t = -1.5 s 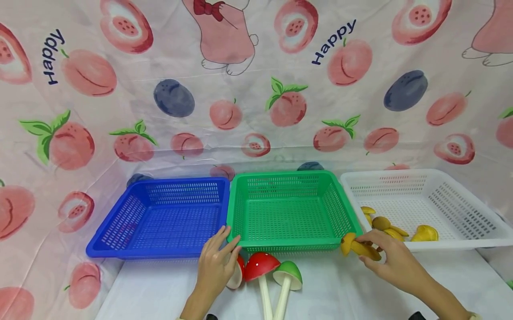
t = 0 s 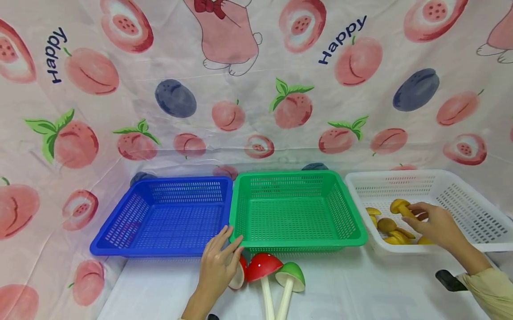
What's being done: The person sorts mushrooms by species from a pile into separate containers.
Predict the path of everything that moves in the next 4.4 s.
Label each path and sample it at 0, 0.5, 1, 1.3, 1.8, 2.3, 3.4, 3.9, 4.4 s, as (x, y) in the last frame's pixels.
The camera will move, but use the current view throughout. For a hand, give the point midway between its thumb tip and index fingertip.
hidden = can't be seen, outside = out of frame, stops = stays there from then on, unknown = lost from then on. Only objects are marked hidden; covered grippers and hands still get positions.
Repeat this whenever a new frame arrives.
yellow-brown toy mushroom: (406, 212) (406, 215) (403, 224) stops
green-capped toy mushroom: (288, 289) (288, 289) (288, 289) (288, 289) (288, 289) (288, 289) (294, 291) (301, 292) (308, 283)
left hand: (244, 243) (244, 243) (244, 242) (243, 243) (244, 249) (264, 285) (294, 306) (301, 310) (300, 300)
right hand: (405, 214) (406, 219) (406, 223) (396, 219) (357, 221) (351, 223) (352, 223) unknown

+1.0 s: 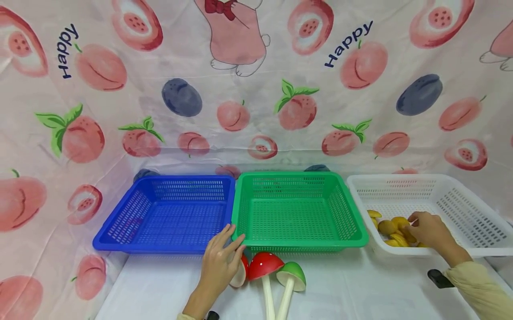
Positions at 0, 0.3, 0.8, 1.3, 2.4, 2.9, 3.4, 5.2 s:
green-capped toy mushroom: (289, 288) (289, 288) (289, 288) (289, 288) (295, 290) (301, 291) (310, 282) (301, 223)
left hand: (246, 241) (245, 241) (246, 247) (265, 283) (295, 305) (302, 309) (302, 298) (284, 226)
right hand: (407, 226) (396, 221) (358, 222) (353, 224) (353, 224) unknown

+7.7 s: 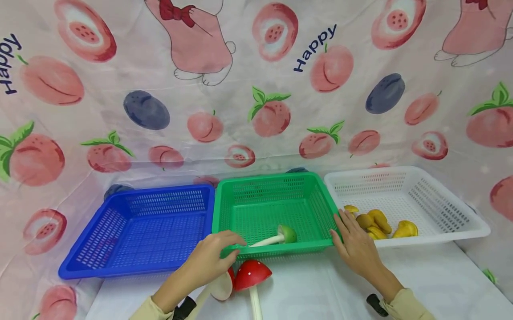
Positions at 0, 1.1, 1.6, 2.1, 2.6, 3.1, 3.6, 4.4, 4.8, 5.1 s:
orange-red spotted toy mushroom: (216, 285) (214, 284) (214, 290) (210, 288) (201, 271) (188, 239) (183, 216) (187, 217) (190, 227) (190, 229)
left hand: (245, 250) (212, 292) (209, 303) (204, 305) (198, 289) (186, 253) (186, 226) (191, 223) (193, 232) (191, 236)

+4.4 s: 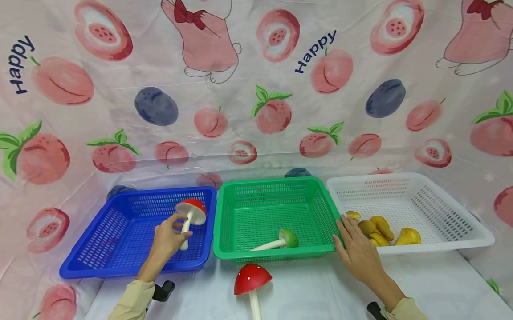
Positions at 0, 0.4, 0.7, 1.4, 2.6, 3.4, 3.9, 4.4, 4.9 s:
orange-red spotted toy mushroom: (188, 219) (191, 229) (191, 231) (191, 228) stops
large red spotted toy mushroom: (252, 290) (252, 290) (252, 290) (252, 290) (252, 290) (252, 290) (263, 291) (253, 291) (240, 286)
left hand: (192, 225) (194, 233) (192, 238) (190, 230) (217, 281) (252, 309) (268, 311) (257, 311) (243, 306)

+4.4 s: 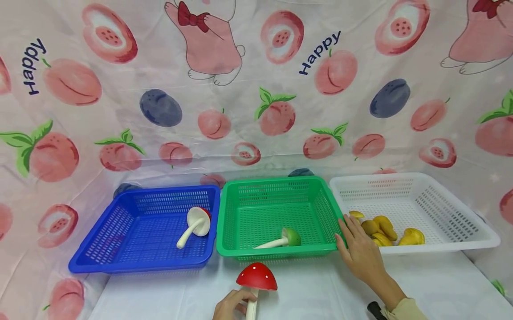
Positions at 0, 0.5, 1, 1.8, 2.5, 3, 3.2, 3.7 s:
large red spotted toy mushroom: (255, 289) (242, 284) (220, 265) (183, 237) (169, 223) (165, 221) (164, 224) (162, 231)
left hand: (259, 309) (245, 304) (223, 285) (187, 252) (172, 235) (166, 229) (166, 232) (164, 240)

